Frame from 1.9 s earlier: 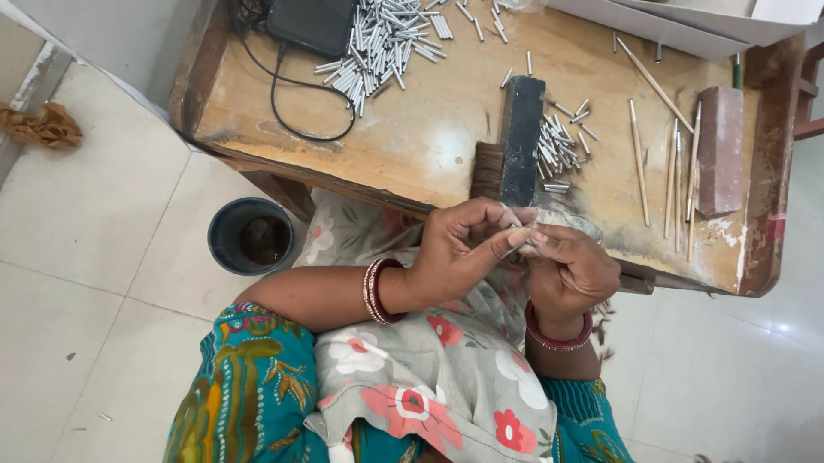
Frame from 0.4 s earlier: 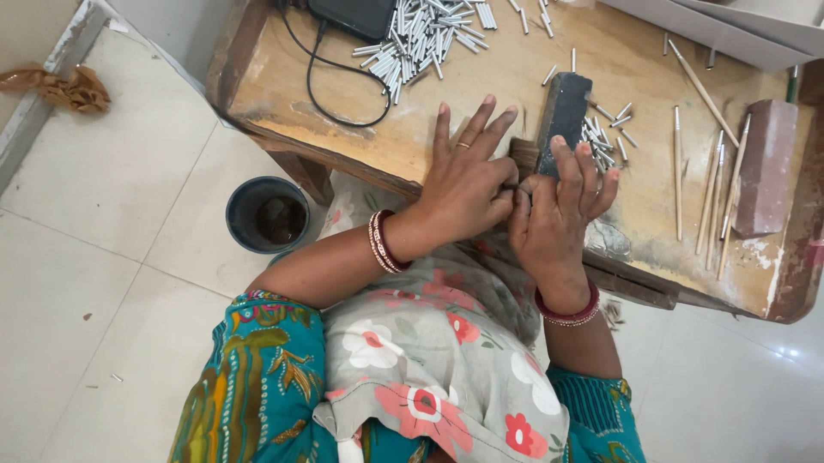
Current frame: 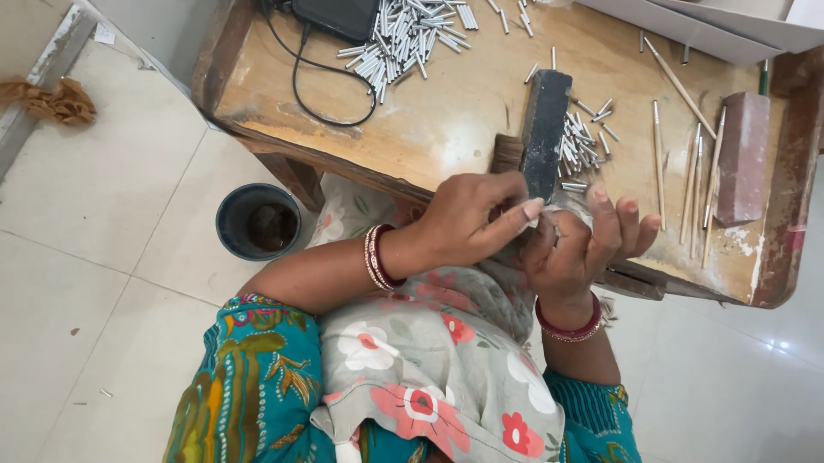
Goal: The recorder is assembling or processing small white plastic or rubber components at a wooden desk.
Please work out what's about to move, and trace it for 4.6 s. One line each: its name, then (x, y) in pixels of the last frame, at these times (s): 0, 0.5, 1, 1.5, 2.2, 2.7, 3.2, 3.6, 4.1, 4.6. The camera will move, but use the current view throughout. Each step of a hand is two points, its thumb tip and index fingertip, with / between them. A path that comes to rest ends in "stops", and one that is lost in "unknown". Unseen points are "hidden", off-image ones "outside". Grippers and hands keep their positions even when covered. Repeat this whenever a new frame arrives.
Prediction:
small silver metal tube: hidden hidden hidden hidden (560, 218) (558, 239) (556, 242) (550, 242) (539, 236) hidden
left hand: (529, 212)/(514, 206) (530, 230)/(519, 227) (530, 226)/(522, 230) (457, 36)/(458, 34) (545, 208)/(548, 205) (541, 230)/(548, 228) (536, 235)/(544, 228) (535, 241)/(543, 237) (530, 238)/(534, 240) (494, 209)/(509, 171)
right hand: (548, 219)/(560, 221) (565, 238)/(562, 232) (528, 227)/(540, 222) (584, 227)/(584, 223) (584, 239)/(578, 230) (557, 241)/(574, 247) (550, 250)/(585, 245) (552, 238)/(568, 244) (546, 235)/(555, 243) (537, 196)/(547, 186)

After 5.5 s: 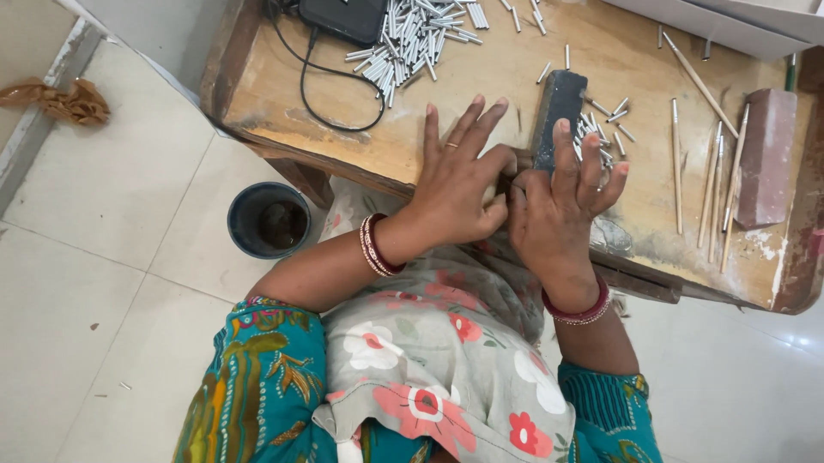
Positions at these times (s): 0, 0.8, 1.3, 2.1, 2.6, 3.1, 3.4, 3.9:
left hand: (497, 200)/(503, 171) (551, 216)/(534, 219) (516, 183)/(509, 188) (469, 62)/(483, 47) (551, 156)/(566, 137) (562, 212)/(567, 213) (558, 225)/(563, 223) (553, 235)/(562, 230)
right hand: (520, 181)/(529, 195) (559, 232)/(571, 226) (600, 212)/(604, 212) (636, 231)/(637, 220) (600, 230)/(600, 219) (600, 251)/(599, 238) (590, 252)/(599, 253) (579, 244)/(597, 250)

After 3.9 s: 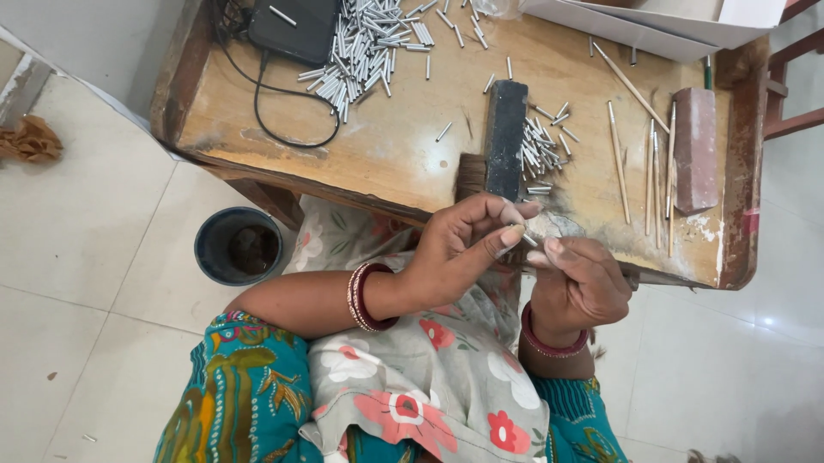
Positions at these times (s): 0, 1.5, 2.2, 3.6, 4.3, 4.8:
small silver metal tube: (443, 131) (443, 131) (443, 131) (443, 131) (467, 126) (489, 171)
left hand: (510, 234)/(518, 229) (477, 209)/(478, 138) (429, 151)/(404, 104) (501, 220)/(490, 220) (487, 166)/(491, 152) (514, 188)/(517, 178)
right hand: (535, 241)/(552, 244) (549, 174)/(567, 161) (559, 164)/(576, 146) (517, 224)/(527, 223) (553, 230)/(551, 224) (558, 231)/(556, 221)

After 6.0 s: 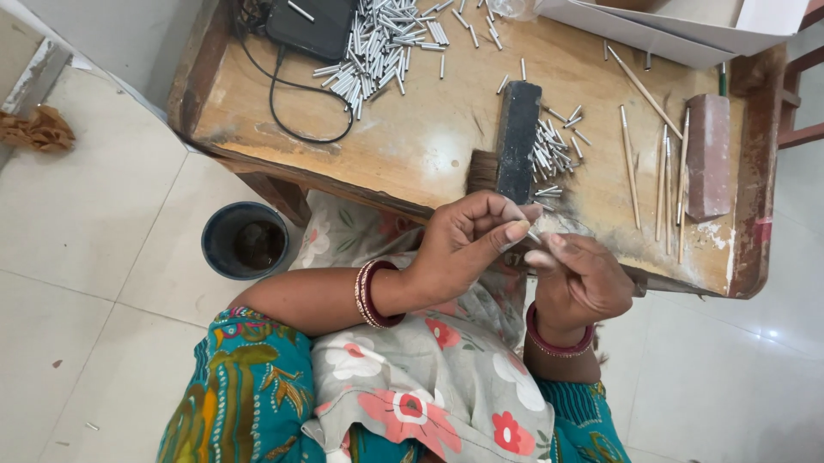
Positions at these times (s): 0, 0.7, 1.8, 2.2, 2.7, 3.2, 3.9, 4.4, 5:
left hand: (516, 229)/(522, 227) (515, 236)/(519, 236) (462, 196)/(466, 160) (476, 201)/(471, 191) (517, 219)/(505, 220) (508, 213)/(499, 215) (403, 66)/(402, 43) (479, 112)/(493, 103) (519, 191)/(521, 189)
right hand: (531, 248)/(555, 243) (527, 240)/(543, 241) (486, 193)/(494, 202) (494, 192)/(500, 194) (527, 223)/(535, 217) (519, 236)/(535, 208) (563, 219)/(563, 216) (568, 222)/(569, 220) (556, 222)/(552, 214)

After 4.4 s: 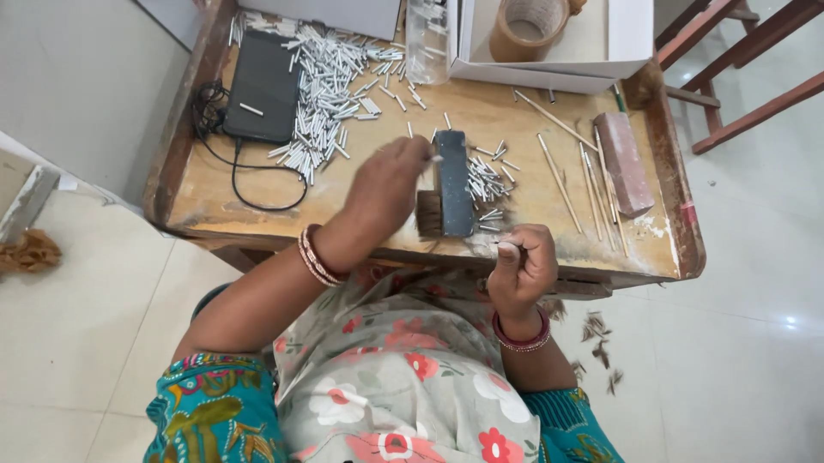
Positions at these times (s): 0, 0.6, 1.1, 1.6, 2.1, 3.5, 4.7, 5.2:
small silver metal tube: hidden (471, 230) (477, 245) (480, 252) (476, 259) hidden hidden hidden
left hand: (415, 165)/(424, 157) (458, 223)/(461, 222) (455, 238)/(464, 234) (461, 248)/(466, 244) (462, 257)/(466, 253) (458, 234)/(433, 176) (439, 240)/(431, 222) (457, 256)/(454, 254)
right hand: (504, 242)/(509, 241) (494, 244)/(493, 238) (490, 254)/(497, 250) (492, 255)/(502, 257) (476, 256)/(487, 257) (459, 232)/(467, 220) (470, 245)/(483, 237) (473, 253)/(473, 250)

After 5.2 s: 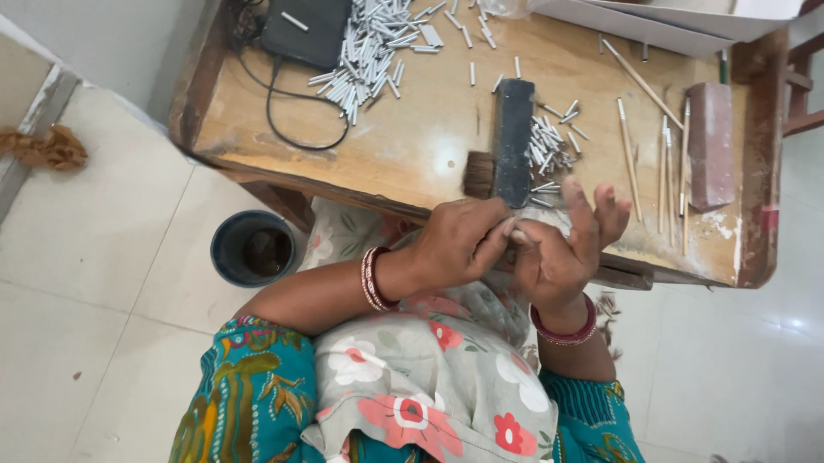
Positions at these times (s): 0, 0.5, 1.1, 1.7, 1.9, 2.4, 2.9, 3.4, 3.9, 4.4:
small silver metal tube: hidden hidden hidden hidden (534, 187) (535, 212) (527, 217) (529, 233) (522, 228) hidden
left hand: (508, 226)/(504, 223) (390, 231)/(391, 239) (471, 131)/(464, 126) (463, 77)/(471, 66) (534, 184)/(536, 177) (516, 201)/(523, 200) (512, 215)/(519, 206) (512, 228)/(517, 226) (509, 234)/(513, 228) (472, 207)/(475, 153)
right hand: (522, 224)/(522, 220) (396, 246)/(398, 223) (536, 197)/(536, 191) (574, 217)/(577, 211) (550, 214)/(550, 209) (552, 230)/(558, 221) (516, 243)/(549, 224) (540, 225)/(546, 229) (530, 226)/(537, 230) (533, 184)/(552, 168)

